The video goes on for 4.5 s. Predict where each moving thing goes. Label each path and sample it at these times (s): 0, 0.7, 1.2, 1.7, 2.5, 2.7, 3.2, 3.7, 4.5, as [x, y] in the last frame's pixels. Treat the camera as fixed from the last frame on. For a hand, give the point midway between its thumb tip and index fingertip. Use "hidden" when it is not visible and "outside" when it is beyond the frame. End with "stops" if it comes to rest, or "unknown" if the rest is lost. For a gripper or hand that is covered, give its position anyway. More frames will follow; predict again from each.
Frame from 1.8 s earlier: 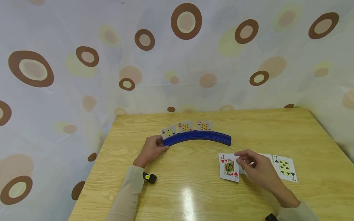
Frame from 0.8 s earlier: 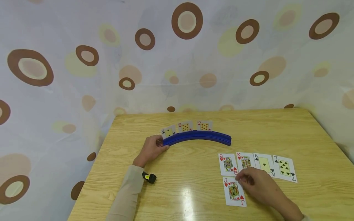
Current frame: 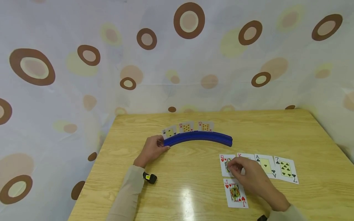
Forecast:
ten of diamonds playing card: [206, 127] [206, 127] [206, 127] [206, 127] [206, 128] [208, 128] [214, 132] [227, 142] [239, 161]
right hand: [230, 165] [225, 131] [218, 130] [218, 130] [216, 127] [218, 127] [225, 130] [237, 139] [249, 154]

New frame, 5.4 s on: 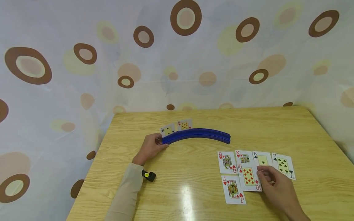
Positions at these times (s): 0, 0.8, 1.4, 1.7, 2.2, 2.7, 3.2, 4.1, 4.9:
ten of diamonds playing card: [249, 177] [252, 185] [247, 183] stops
right hand: [257, 167] [261, 176] [259, 173] [254, 169] [242, 160] [233, 146] [220, 136] [202, 125] [196, 122]

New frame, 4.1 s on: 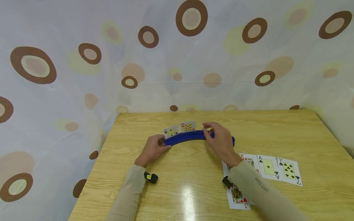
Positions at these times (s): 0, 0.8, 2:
eight of diamonds playing card: [188, 127] [189, 127] [217, 146]
right hand: [206, 127] [199, 123] [226, 134]

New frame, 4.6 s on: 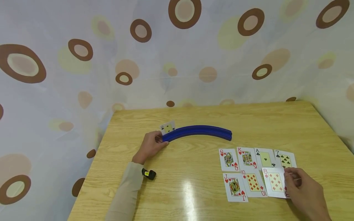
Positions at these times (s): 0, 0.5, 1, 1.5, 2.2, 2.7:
right hand: [287, 170] [287, 170] [282, 167] [266, 150] [234, 131] [222, 122]

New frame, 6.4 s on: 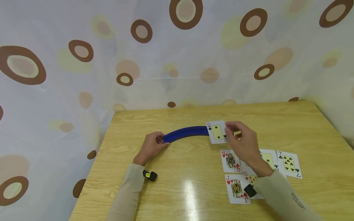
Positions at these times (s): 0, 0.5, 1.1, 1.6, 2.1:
two of spades playing card: hidden [244, 141] [269, 157] [281, 167] [295, 179]

